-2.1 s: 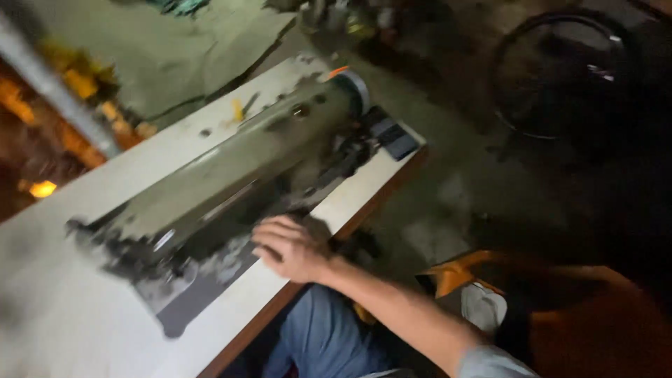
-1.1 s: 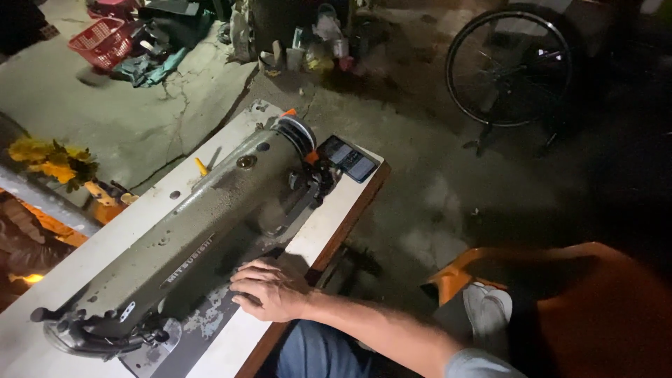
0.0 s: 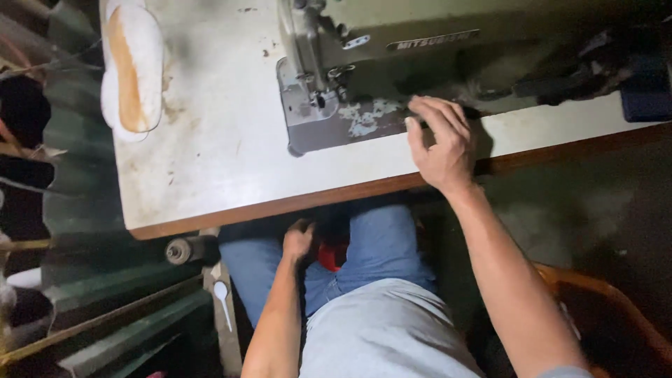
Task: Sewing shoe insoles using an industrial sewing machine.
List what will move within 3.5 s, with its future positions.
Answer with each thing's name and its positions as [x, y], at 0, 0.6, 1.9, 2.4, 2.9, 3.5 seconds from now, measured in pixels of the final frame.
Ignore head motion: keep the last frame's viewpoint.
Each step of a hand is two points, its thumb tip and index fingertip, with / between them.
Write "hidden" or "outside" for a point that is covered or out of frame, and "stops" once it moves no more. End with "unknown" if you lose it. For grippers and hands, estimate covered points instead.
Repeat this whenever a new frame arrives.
white fabric insole: [570, 334] [570, 334] [562, 333] [543, 328] [435, 276] [323, 187]
left hand: [314, 223]/[312, 222] [320, 231]/[316, 228] [325, 237]/[326, 237] [342, 228]/[330, 229] [346, 229]/[343, 232] [290, 201]/[264, 170]
right hand: [408, 118]/[407, 107] [417, 117]/[419, 107] [543, 321]/[543, 325] [537, 344]/[538, 354] [454, 300]/[457, 295] [337, 213]/[346, 215]

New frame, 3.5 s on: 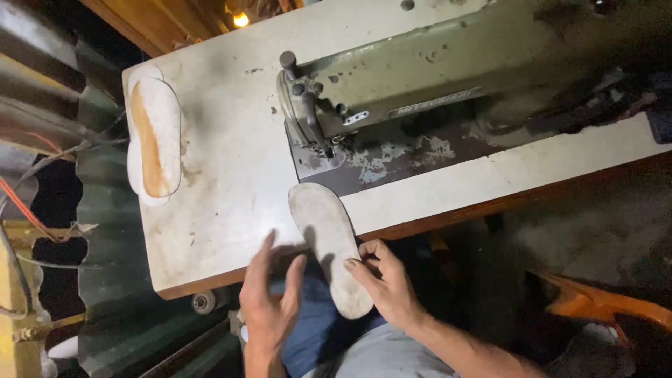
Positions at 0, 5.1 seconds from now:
white fabric insole: [331, 248] [327, 211]
left hand: [300, 262]/[273, 233] [341, 214]/[322, 171]

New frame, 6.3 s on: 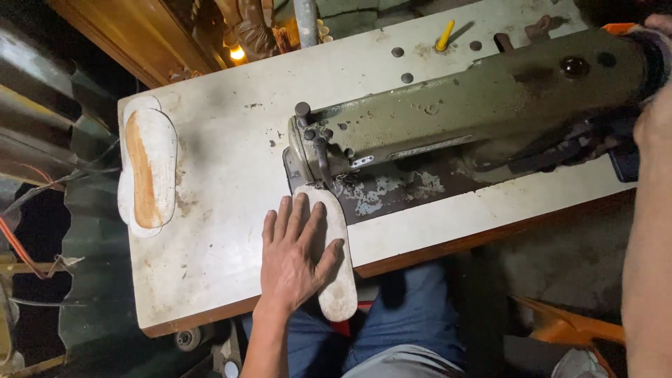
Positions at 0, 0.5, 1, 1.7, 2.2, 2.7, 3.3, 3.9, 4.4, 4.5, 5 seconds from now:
right hand: outside/[649, 21] outside/[648, 23] [671, 30]/[651, 23] outside/[640, 19] [658, 17]/[626, 22] [659, 19]/[668, 11] outside/[657, 17] outside/[627, 26] outside/[656, 21] outside/[652, 18] [668, 39]/[648, 20]

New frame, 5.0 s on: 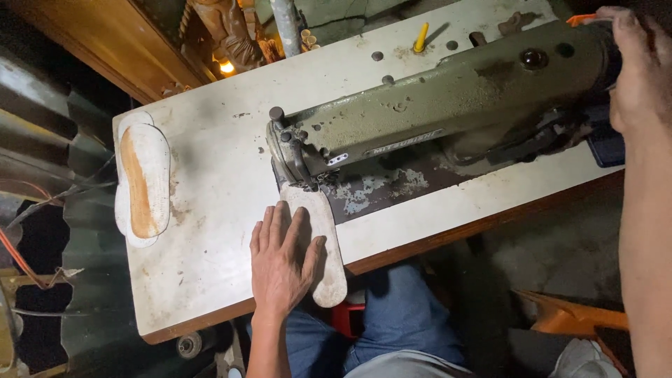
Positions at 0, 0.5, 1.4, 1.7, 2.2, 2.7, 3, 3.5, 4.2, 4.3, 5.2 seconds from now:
white fabric insole: [318, 244] [316, 235] [311, 218] [310, 209] [307, 202] [306, 198] [303, 194] [300, 187] [296, 170] [296, 169] [288, 159]
left hand: [321, 242]/[302, 209] [318, 237]/[299, 208] [316, 241]/[301, 211] [321, 245]/[304, 212] [327, 278]/[304, 232] [317, 262]/[299, 229] [313, 257]/[297, 226] [312, 250]/[297, 217] [306, 236]/[292, 201] [305, 234]/[293, 200] [277, 181]/[274, 166]
right hand: [622, 27]/[605, 10] [380, 241]/[377, 219] [333, 244]/[328, 214] [332, 243]/[329, 211] [331, 243]/[328, 211] [332, 244]/[328, 211] [331, 244]/[328, 210] [328, 238]/[327, 205] [327, 236]/[326, 200] stops

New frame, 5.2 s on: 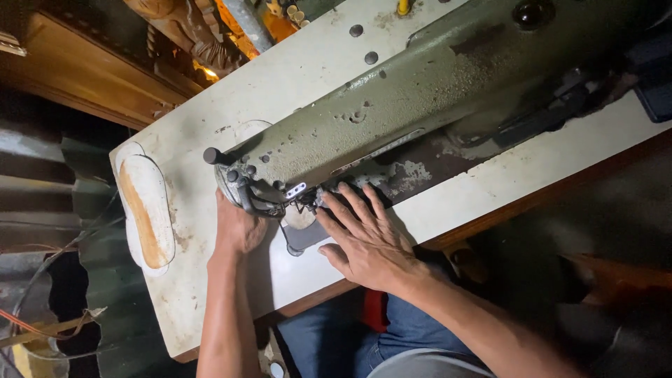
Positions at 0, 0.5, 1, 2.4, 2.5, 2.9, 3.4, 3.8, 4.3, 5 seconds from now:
white fabric insole: [273, 172] [270, 169] [263, 171] [266, 241] [271, 247] [293, 256] [313, 256] [312, 249] [311, 243] [308, 236]
left hand: [271, 193]/[267, 176] [277, 190]/[267, 171] [262, 191]/[239, 167] [284, 290]/[264, 268] [294, 297]/[272, 273] [337, 327]/[307, 297] [335, 322]/[331, 300] [347, 314]/[333, 293] [340, 304]/[325, 284] [335, 296]/[320, 274]

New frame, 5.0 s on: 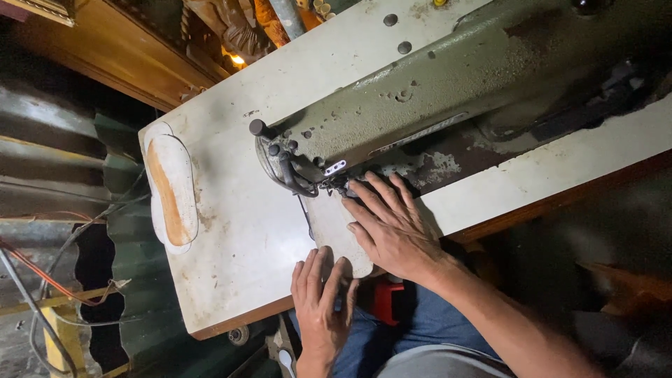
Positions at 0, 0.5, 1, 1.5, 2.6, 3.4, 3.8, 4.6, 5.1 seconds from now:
white fabric insole: [333, 220] [331, 212] [327, 206] [325, 200] [321, 189] [318, 178] [319, 165] [317, 150] [309, 149]
left hand: [356, 282]/[343, 259] [351, 275]/[339, 254] [352, 269]/[335, 245] [352, 263]/[334, 241] [347, 250]/[321, 220] [346, 243]/[316, 211] [346, 241]/[311, 202] [324, 218]/[306, 181] [326, 212]/[302, 179]

